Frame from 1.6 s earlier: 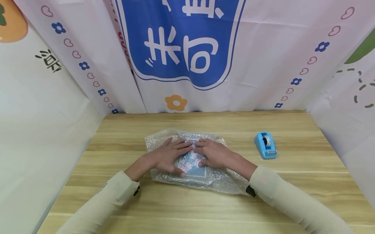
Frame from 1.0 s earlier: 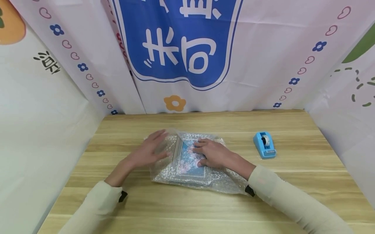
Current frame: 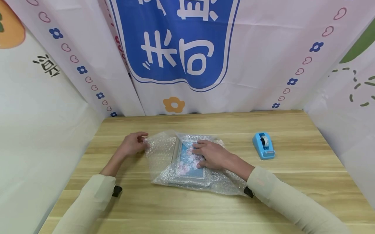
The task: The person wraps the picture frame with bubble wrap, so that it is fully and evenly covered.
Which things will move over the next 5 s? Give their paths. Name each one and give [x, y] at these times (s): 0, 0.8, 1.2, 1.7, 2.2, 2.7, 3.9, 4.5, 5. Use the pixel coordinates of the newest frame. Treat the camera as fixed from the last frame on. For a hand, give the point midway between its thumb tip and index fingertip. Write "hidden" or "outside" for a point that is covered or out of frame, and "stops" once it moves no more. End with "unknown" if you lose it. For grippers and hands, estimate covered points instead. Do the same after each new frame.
left hand: [144, 140] [146, 139] [159, 132] [178, 134] [186, 139] [187, 144] [174, 149] [174, 159] [171, 159]

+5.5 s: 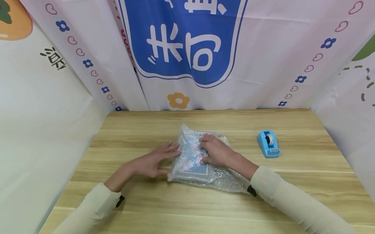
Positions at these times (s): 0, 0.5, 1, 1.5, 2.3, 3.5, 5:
left hand: [171, 163] [172, 163] [178, 164] [179, 165] [180, 159] [185, 150] [186, 152]
right hand: [195, 155] [195, 154] [194, 154] [194, 153] [193, 155] [193, 155] [242, 163]

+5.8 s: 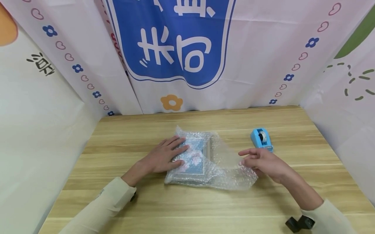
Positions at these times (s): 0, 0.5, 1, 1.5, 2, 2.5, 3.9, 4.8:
clear bubble wrap sheet: [200, 161] [198, 160] [195, 160] [196, 160] [192, 159] stops
right hand: [234, 157] [219, 149] [209, 147] [216, 156] [206, 152] [195, 154] [188, 157] [192, 159]

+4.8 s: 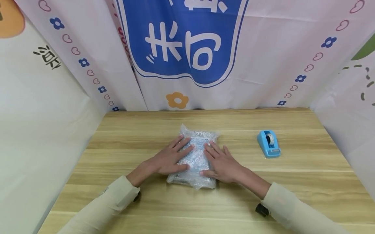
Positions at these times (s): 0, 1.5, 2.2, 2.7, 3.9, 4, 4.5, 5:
right hand: [197, 159] [194, 159] [191, 163] [194, 161] [271, 138] [272, 139] [272, 142] [270, 144]

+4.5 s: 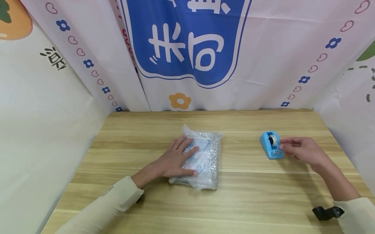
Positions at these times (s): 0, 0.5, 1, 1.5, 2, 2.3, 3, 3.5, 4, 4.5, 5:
strip of clear tape: hidden hidden hidden [278, 145] [286, 157] [287, 160] [284, 161] stops
right hand: [275, 144] [273, 145] [271, 145] [272, 144] [281, 157] [282, 161] [277, 162] [275, 162] [276, 161] [278, 157] [277, 157]

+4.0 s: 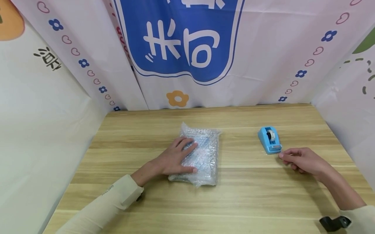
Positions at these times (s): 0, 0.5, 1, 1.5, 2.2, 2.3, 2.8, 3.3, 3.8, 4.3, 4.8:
strip of clear tape: [281, 157] [282, 156] [281, 156] [280, 157] [280, 161] [280, 162] [269, 159] [240, 152] [217, 151] [201, 151] [198, 152]
right hand: [274, 156] [276, 152] [275, 152] [271, 154] [271, 158] [271, 158] [259, 153] [233, 147] [208, 144] [193, 144] [191, 144]

